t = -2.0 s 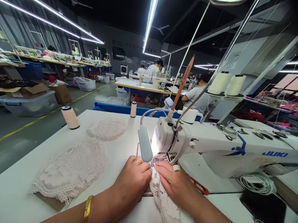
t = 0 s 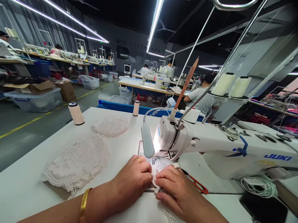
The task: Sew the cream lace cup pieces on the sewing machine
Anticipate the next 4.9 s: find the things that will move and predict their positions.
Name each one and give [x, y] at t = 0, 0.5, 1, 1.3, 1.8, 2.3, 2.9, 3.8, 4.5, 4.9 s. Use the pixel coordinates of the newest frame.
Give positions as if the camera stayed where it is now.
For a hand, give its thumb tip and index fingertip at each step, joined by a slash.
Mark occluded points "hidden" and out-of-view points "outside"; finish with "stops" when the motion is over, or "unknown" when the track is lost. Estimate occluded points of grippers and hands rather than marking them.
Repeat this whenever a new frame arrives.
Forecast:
cream lace cup piece: [159, 177] [158, 175] [159, 174] [158, 174] [157, 172] [157, 172] [157, 166] [151, 169] [154, 172] [155, 173]
left hand: [150, 175]/[148, 184] [148, 174]/[150, 178] [146, 179]/[152, 179] [149, 176]/[152, 177] [149, 168]/[152, 172] [148, 159]/[151, 154] [144, 156]/[147, 157] [147, 169]/[145, 177] [150, 174]/[150, 181] [150, 174]/[150, 180]
right hand: [156, 192]/[156, 189] [158, 183]/[156, 181] [159, 182]/[155, 181] [159, 178]/[154, 177] [160, 173]/[154, 168] [161, 175]/[155, 166] [164, 173]/[157, 172] [163, 175]/[155, 177] [165, 173]/[157, 176] [165, 174]/[158, 178]

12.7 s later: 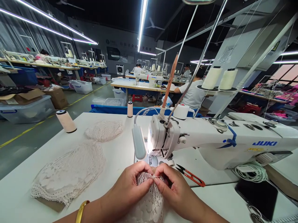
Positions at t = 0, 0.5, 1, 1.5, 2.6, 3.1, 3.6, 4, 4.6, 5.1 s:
cream lace cup piece: [149, 198] [150, 199] [150, 207] [152, 200] [151, 191] [150, 188] [152, 171] [149, 168] [148, 173] [151, 172]
left hand: [154, 179]/[153, 179] [155, 178]/[150, 183] [151, 187]/[145, 196] [147, 175]/[150, 184] [145, 171]/[148, 177] [146, 172]/[149, 175] unknown
right hand: [154, 178]/[156, 181] [156, 175]/[156, 181] [152, 181]/[157, 189] [157, 170]/[156, 173] [159, 169]/[152, 168] [159, 170]/[152, 165] [158, 178]/[155, 183] [158, 167]/[155, 171] [157, 169]/[154, 175] [156, 185]/[158, 192]

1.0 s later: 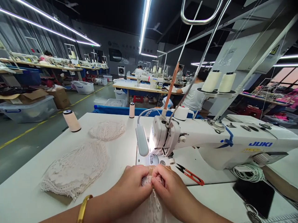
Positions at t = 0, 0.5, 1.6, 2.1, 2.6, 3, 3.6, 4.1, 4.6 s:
cream lace cup piece: [151, 201] [154, 196] [152, 188] [152, 185] [153, 168] [150, 166] [150, 170] [153, 169] [154, 166]
left hand: [153, 183]/[147, 192] [149, 172]/[151, 181] [147, 168]/[150, 174] [148, 170]/[150, 173] unknown
right hand: [154, 177]/[158, 185] [158, 168]/[157, 171] [160, 167]/[154, 166] [160, 168]/[153, 164] [160, 175]/[156, 179] [160, 165]/[157, 169] [159, 166]/[156, 172] [157, 181]/[159, 188] [157, 172]/[157, 175]

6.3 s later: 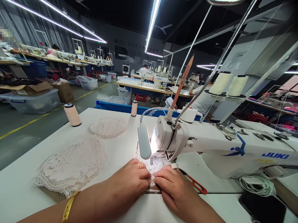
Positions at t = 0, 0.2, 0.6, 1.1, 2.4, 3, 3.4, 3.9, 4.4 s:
cream lace cup piece: [154, 170] [153, 169] [154, 166] [151, 163] [152, 187] [154, 182] [154, 172] [153, 169] [152, 164]
left hand: [146, 185]/[143, 191] [145, 184]/[142, 192] [141, 182]/[145, 183] [145, 165]/[143, 175] [147, 180]/[144, 188] [147, 176]/[148, 180] [147, 189]/[143, 201] [147, 181]/[144, 191] [147, 169]/[144, 177]
right hand: [164, 184]/[154, 185] [165, 185]/[154, 185] [165, 177]/[155, 179] [163, 172]/[153, 167] [166, 182]/[158, 184] [167, 176]/[158, 177] [163, 187]/[153, 191] [165, 184]/[153, 185] [166, 176]/[152, 170]

